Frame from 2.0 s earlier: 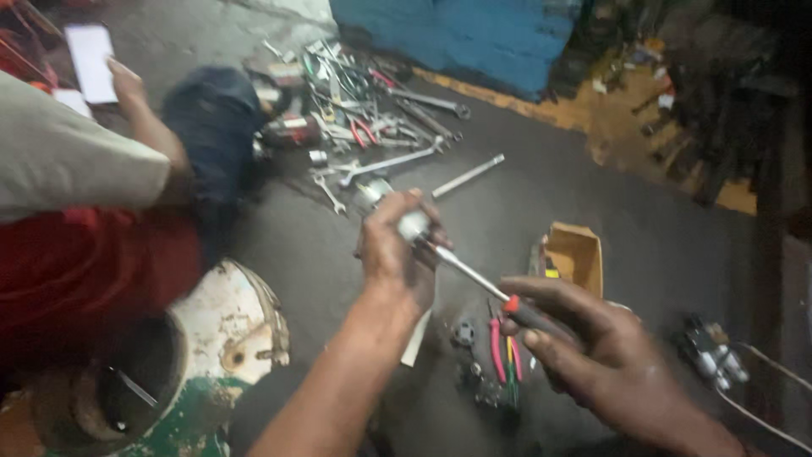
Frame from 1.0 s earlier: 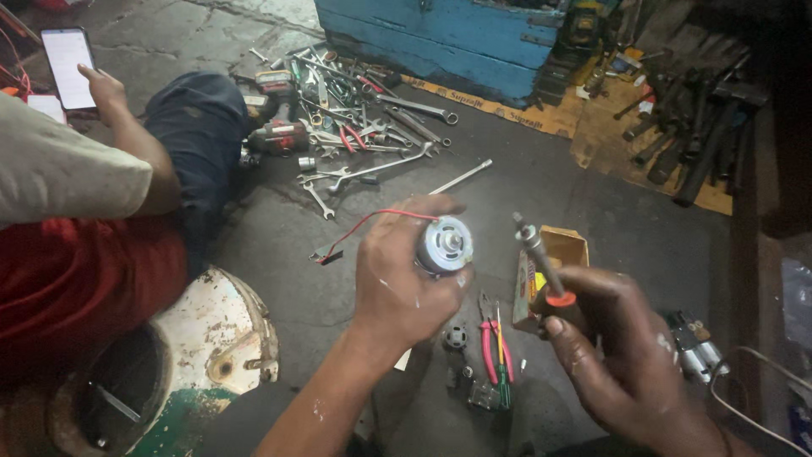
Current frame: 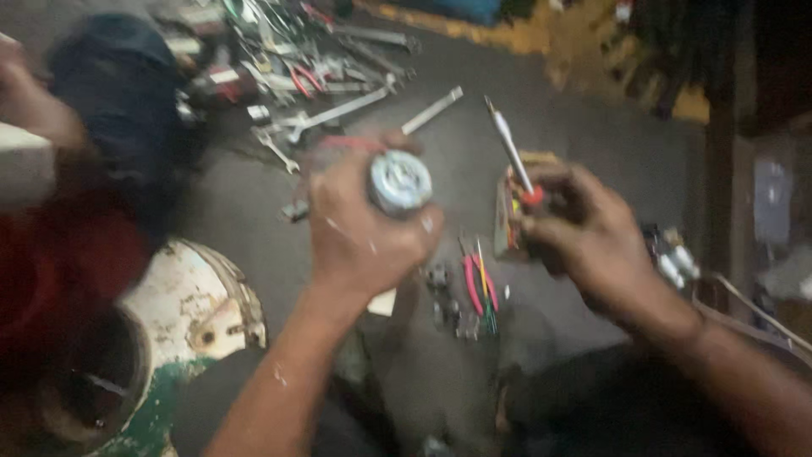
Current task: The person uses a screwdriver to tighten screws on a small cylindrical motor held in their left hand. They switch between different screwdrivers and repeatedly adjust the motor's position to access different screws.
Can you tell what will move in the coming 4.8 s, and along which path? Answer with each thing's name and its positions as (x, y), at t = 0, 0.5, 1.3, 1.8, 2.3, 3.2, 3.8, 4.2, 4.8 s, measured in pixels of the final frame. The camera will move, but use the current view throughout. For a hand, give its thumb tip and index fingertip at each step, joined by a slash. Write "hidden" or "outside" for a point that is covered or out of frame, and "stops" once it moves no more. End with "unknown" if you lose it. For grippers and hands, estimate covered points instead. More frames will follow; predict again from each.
small silver cylindrical motor: (398, 183) (420, 219) (425, 223) (401, 216) (402, 224) (368, 220) (348, 221) (366, 217) (396, 172)
black and red handled screwdriver: (527, 185) (500, 277) (543, 304) stops
yellow-sleeved screwdriver shaft: (482, 273) (482, 273) (468, 268) (480, 274) (482, 270) (451, 208) (435, 177) stops
left hand: (421, 201)/(411, 153) (446, 241)/(437, 187) (445, 246)/(436, 197) (426, 242)/(416, 197) (425, 246)/(424, 203) (370, 202)/(378, 164) (320, 180)/(347, 189) (332, 177)/(361, 190) (348, 153)/(401, 159)
right hand: (526, 225)/(524, 190) (499, 274)/(505, 256) (466, 300)/(464, 293) (472, 308)/(477, 308) (474, 298)/(482, 298) (495, 174)/(491, 178) (426, 255)/(422, 232) (413, 252)/(411, 237) (451, 205)/(442, 180)

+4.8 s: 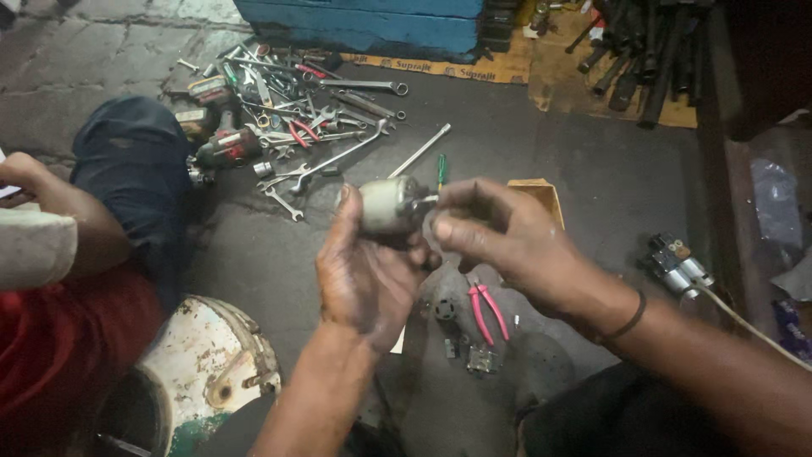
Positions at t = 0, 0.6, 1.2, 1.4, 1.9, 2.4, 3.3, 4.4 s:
small silver cylindrical motor: (390, 206) (408, 222) (402, 247) (391, 243) (337, 257) (302, 281) hidden (294, 332)
yellow-sleeved screwdriver shaft: (436, 204) (436, 204) (436, 204) (436, 204) (436, 204) (436, 204) (436, 204) (441, 221)
green screwdriver handle: (441, 169) (441, 169) (441, 169) (441, 169) (441, 169) (441, 169) (441, 169) (424, 188)
left hand: (342, 193)/(393, 193) (372, 222)/(405, 202) (364, 220)/(382, 224) (353, 207)/(369, 214) (298, 224)/(340, 231) (248, 251)/(310, 261) (270, 256)/(313, 271) (226, 300)/(279, 310)
right hand: (443, 232)/(435, 208) (426, 269)/(436, 180) (421, 288)/(427, 199) (412, 297)/(415, 198) (505, 186)/(500, 176) (452, 248)/(465, 249) (440, 236)/(451, 230) (449, 243)/(459, 243)

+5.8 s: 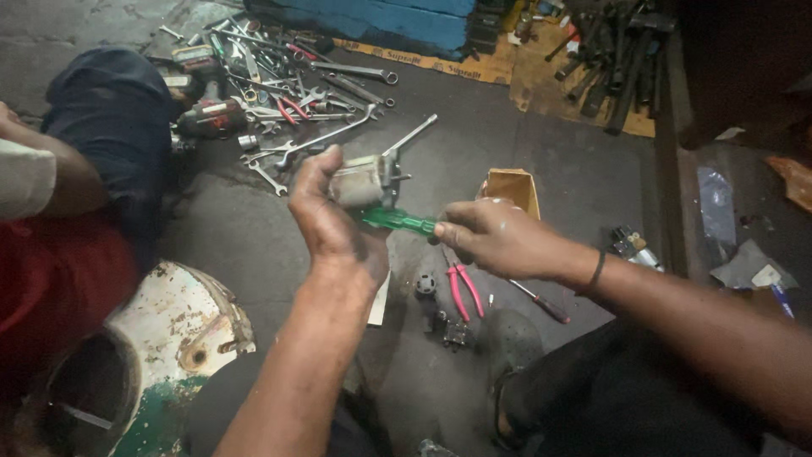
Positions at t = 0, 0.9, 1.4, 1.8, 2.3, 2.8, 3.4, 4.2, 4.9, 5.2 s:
small silver cylindrical motor: (364, 182) (296, 162) (261, 155) (275, 159) (279, 161) (284, 159) (317, 173) (367, 185) (288, 171) (284, 173)
yellow-sleeved screwdriver shaft: hidden (512, 207) (497, 209) (487, 200) (493, 195) (490, 197) (438, 225) (495, 286) (425, 180) (389, 217)
green screwdriver handle: (396, 221) (352, 195) (319, 192) (333, 195) (336, 199) (340, 201) (361, 210) (396, 224) (476, 236) (456, 257)
left hand: (330, 153)/(338, 160) (251, 141)/(287, 138) (213, 140)/(251, 137) (227, 141)/(264, 139) (232, 141)/(271, 140) (238, 142)/(277, 145) (275, 154)/(302, 157) (327, 155)/(360, 163) (241, 152)/(255, 144) (240, 138)/(270, 138)
right hand: (436, 228)/(445, 241) (535, 175)/(529, 185) (561, 212)/(536, 208) (536, 202)/(510, 192) (535, 188)/(508, 182) (540, 199)/(516, 191) (482, 248)/(459, 231) (435, 266)/(416, 243) (465, 258)/(447, 205) (446, 278)/(418, 222)

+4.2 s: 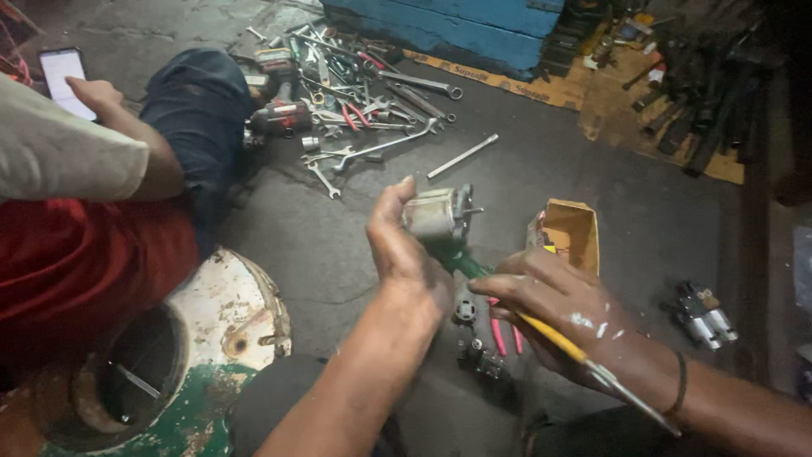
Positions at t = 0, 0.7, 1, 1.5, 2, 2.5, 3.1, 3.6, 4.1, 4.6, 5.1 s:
small silver cylindrical motor: (435, 213) (360, 190) (354, 190) (354, 190) (356, 188) (364, 186) (364, 182) (347, 177) (351, 182) (357, 186) (362, 193)
yellow-sleeved screwdriver shaft: (565, 345) (495, 213) (454, 249) (448, 263) (453, 269) (457, 268) (450, 255) (439, 239) (437, 247) (452, 241) (482, 201)
green screwdriver handle: (464, 263) (547, 284) (528, 309) (522, 315) (548, 348) (534, 326) (520, 304) (515, 287) (523, 281) (529, 276) (540, 246)
left hand: (401, 179)/(430, 189) (319, 168)/(333, 161) (320, 153)/(346, 155) (324, 153)/(340, 155) (328, 138)/(340, 154) (349, 143)/(350, 151) (348, 136)/(352, 146) (323, 135)/(330, 142) (335, 145)/(339, 152) (340, 147)/(344, 149) (338, 158)/(347, 161)
right hand: (498, 310)/(480, 282) (527, 302)/(513, 241) (507, 324)/(483, 258) (503, 336)/(477, 273) (526, 310)/(483, 311) (526, 298)/(489, 317) (502, 320)/(499, 291) (519, 310)/(494, 269) (517, 322)/(479, 266) (531, 282)/(509, 250) (539, 256)/(535, 233)

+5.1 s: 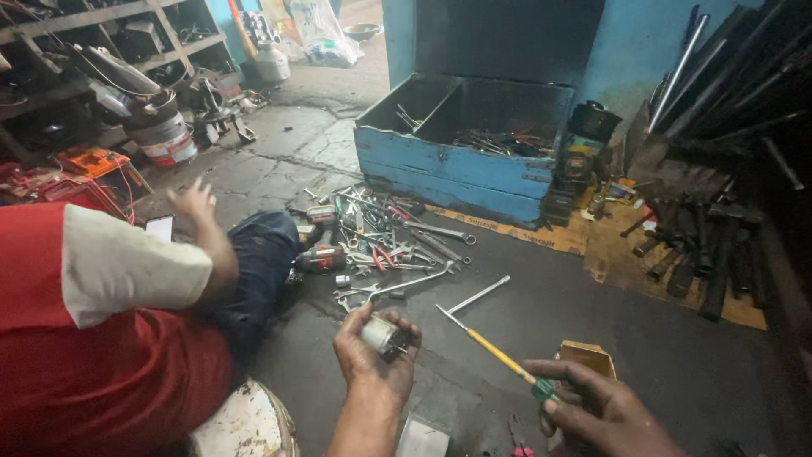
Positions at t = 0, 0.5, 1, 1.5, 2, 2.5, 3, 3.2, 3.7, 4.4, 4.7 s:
small silver cylindrical motor: (383, 336) (376, 340) (377, 339) (371, 339) (375, 342) (379, 343) (383, 341) (387, 344) (392, 348) (390, 350) (382, 354)
yellow-sleeved screwdriver shaft: (490, 347) (479, 355) (472, 369) (469, 390) (468, 391) (464, 391) (471, 395) (475, 397) (482, 403) (480, 403) (470, 408)
green screwdriver handle: (548, 394) (535, 399) (544, 422) (549, 436) (545, 438) (541, 439) (569, 455) (550, 444) (548, 447) (548, 445) (542, 456)
left hand: (366, 306)/(372, 308) (358, 311)/(363, 315) (360, 311)/(372, 310) (350, 310)/(368, 308) (353, 312)/(379, 311) (357, 311)/(379, 313) (358, 312)/(381, 317) (364, 312)/(384, 320) (371, 316)/(391, 326) (371, 317)/(386, 325) (364, 319)/(377, 325)
right hand: (547, 404)/(542, 379) (528, 409)/(523, 381) (528, 435)/(512, 391) (530, 456)/(508, 410) (528, 456)/(508, 406) outside/(508, 411) (571, 443)/(524, 412) outside/(534, 422) (555, 450)/(541, 434) (548, 441)/(528, 430) (532, 452)/outside

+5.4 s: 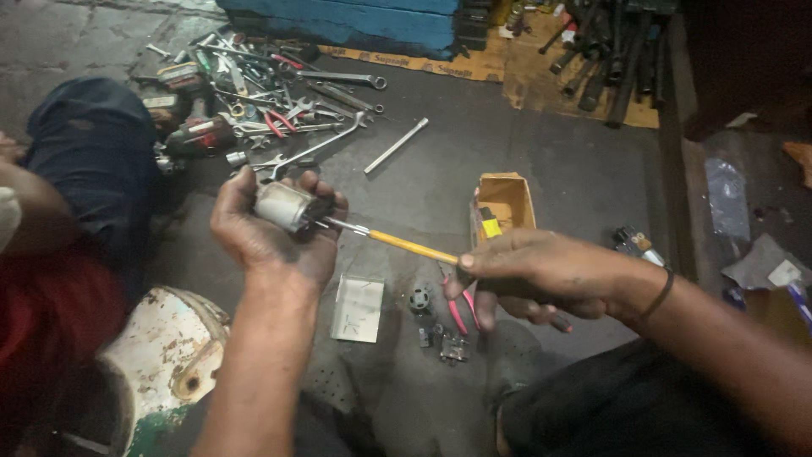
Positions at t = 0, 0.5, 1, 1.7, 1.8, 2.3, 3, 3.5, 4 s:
small silver cylindrical motor: (288, 207) (291, 204) (294, 206) (283, 204) (283, 205) (280, 208) (275, 199) (262, 199) (261, 198)
yellow-sleeved screwdriver shaft: (400, 244) (406, 243) (408, 241) (400, 237) (403, 238) (401, 235) (398, 235) (374, 235) (367, 247)
green screwdriver handle: (488, 274) (489, 268) (489, 262) (508, 266) (506, 268) (493, 262) (469, 260) (462, 270) (454, 280)
left hand: (240, 173)/(278, 168) (256, 159)/(280, 175) (254, 160)/(287, 175) (231, 165)/(270, 179) (230, 165)/(271, 179) (228, 166)/(267, 183) (228, 157)/(262, 168) (213, 155)/(240, 164) (208, 163)/(251, 165)
right hand: (468, 257)/(458, 294) (462, 264)/(459, 288) (455, 282)/(455, 244) (495, 252)/(453, 255) (490, 257)/(459, 254) (474, 279)/(452, 243) (472, 265)/(444, 244) (445, 285)/(418, 244) (470, 300)/(427, 253)

